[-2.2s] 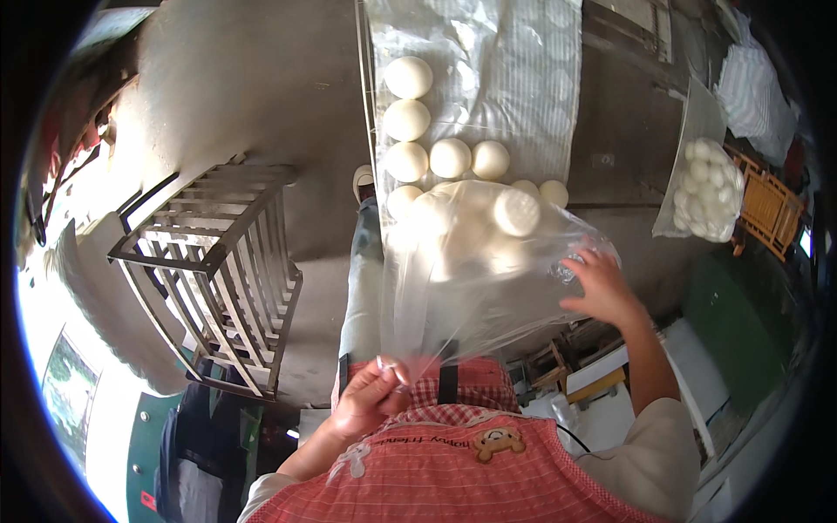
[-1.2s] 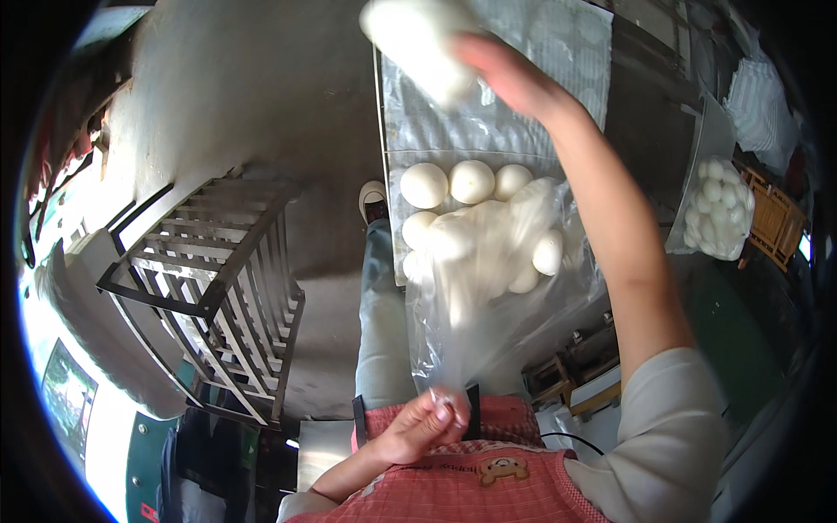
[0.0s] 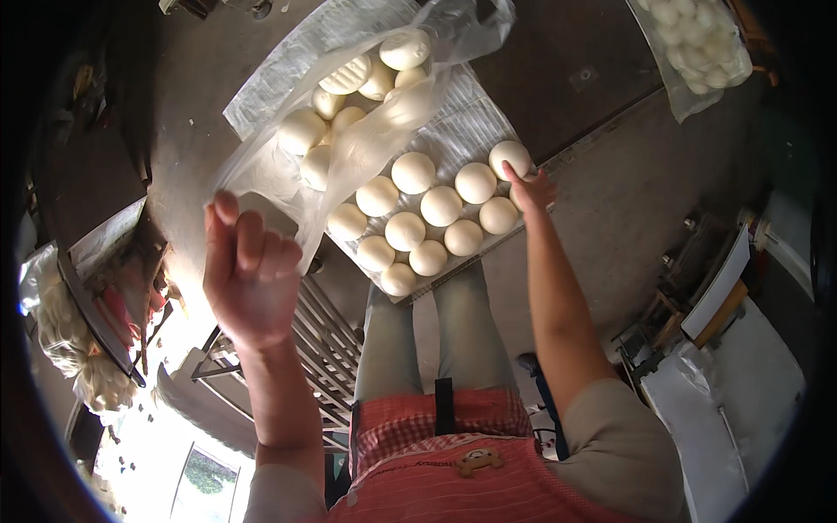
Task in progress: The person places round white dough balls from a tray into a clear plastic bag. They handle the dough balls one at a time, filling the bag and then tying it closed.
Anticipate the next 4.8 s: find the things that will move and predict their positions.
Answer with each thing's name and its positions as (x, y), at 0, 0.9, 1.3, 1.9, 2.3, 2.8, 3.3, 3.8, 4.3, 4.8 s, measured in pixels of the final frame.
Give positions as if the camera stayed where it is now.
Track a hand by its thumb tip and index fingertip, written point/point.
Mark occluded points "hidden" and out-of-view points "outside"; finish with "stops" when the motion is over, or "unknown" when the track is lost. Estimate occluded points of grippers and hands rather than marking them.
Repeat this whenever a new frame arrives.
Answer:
clear plastic bag: (360, 111) (346, 132) (332, 145) (338, 144) (298, 151) (290, 162) (287, 168) (290, 175) (306, 175) (342, 171)
white dough ball: (510, 160) (490, 185) hidden hidden hidden hidden hidden hidden hidden hidden
white dough ball: (476, 182) (476, 182) (476, 182) (506, 193) (372, 177) hidden hidden hidden hidden hidden
white dough ball: (498, 214) hidden hidden (505, 222) (463, 144) hidden hidden hidden hidden hidden
white dough ball: (441, 205) (441, 205) (441, 205) (441, 205) (441, 205) (446, 204) (453, 210) (498, 173) hidden hidden
white dough ball: (413, 171) (413, 171) (413, 171) (413, 171) (413, 171) (413, 171) (457, 194) (418, 180) hidden hidden
white dough ball: (463, 237) (463, 237) (463, 237) (463, 237) (463, 237) (463, 237) (463, 237) (463, 237) (463, 237) (480, 244)
white dough ball: (428, 258) (428, 258) (428, 258) (428, 258) (428, 258) (428, 258) (428, 258) (428, 258) (428, 258) (446, 263)
left hand: (214, 211)/(232, 210) (255, 254)/(274, 204) (215, 235)/(223, 184) (214, 237)/(228, 188) (227, 233)/(247, 182) (194, 217)/(214, 168) (201, 230)/(224, 184) (223, 238)/(246, 194) (209, 240)/(232, 195) (225, 242)/(244, 201)
right hand: (513, 163)/(547, 171) (588, 182)/(526, 143) (453, 181)/(472, 161) (520, 196)/(512, 198) (513, 164)/(431, 119) (425, 186)/(462, 180) (449, 204)/(473, 196) (524, 187)/(458, 141) (447, 214)/(467, 202) (450, 274)/(465, 254)

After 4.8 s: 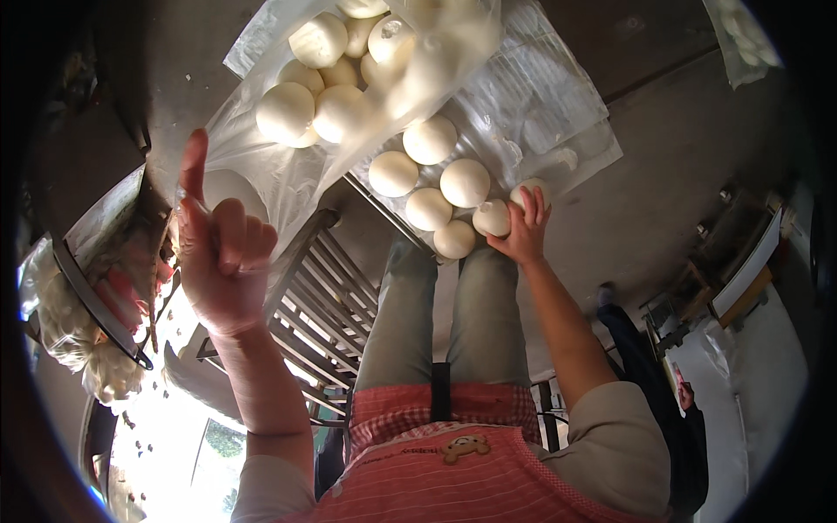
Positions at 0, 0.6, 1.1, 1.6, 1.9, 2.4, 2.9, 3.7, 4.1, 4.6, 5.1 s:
clear plastic bag: (360, 78) (318, 81) (290, 123) (311, 117) (293, 108) (269, 120) (279, 105) (205, 127) (230, 117) (203, 125) (242, 136)
white dough ball: (530, 196) (358, 109) hidden hidden hidden hidden hidden hidden hidden hidden hidden
white dough ball: (493, 218) (292, 194) hidden hidden hidden hidden hidden hidden hidden hidden hidden
white dough ball: (466, 182) (466, 180) (465, 179) (552, 173) (599, 158) hidden hidden hidden hidden hidden hidden
white dough ball: (428, 208) (428, 208) (418, 207) (512, 196) (454, 122) hidden hidden hidden hidden hidden hidden
white dough ball: (454, 238) (454, 238) (454, 238) (454, 238) (454, 238) (435, 191) (495, 298) hidden hidden hidden hidden
white dough ball: (392, 173) (392, 173) (392, 173) (392, 173) (392, 173) (392, 173) (392, 173) (392, 173) (410, 179) (242, 191) hidden
left hand: (174, 205)/(207, 137) (188, 230)/(224, 149) (158, 216)/(195, 141) (181, 229)/(225, 157) (198, 226)/(234, 160) (159, 212)/(196, 140) (178, 209)/(218, 142) (119, 197)/(148, 128) (128, 212)/(164, 147) (179, 269)/(209, 204) (166, 281)/(182, 269)
right hand: (493, 231)/(512, 207) (416, 101)/(373, 84) (414, 218)/(435, 189) (537, 192)/(534, 182) (595, 132)/(525, 87) (446, 188)/(462, 166) (483, 296)/(514, 266) (410, 166)/(419, 134) (419, 194)/(430, 153) (270, 212)/(266, 103) (514, 17)/outside

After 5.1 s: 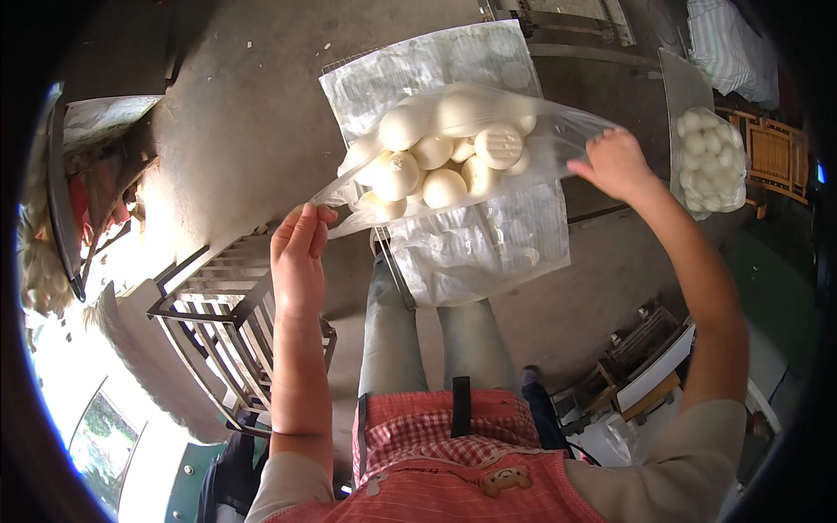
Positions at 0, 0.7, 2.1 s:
clear plastic bag: (445, 154) (538, 211) (519, 226)
left hand: (313, 204)/(341, 204) (545, 294)/(564, 289) (450, 220)/(452, 230)
right hand: (575, 172)/(598, 150) (558, 259)/(544, 239) (513, 264)/(515, 261)

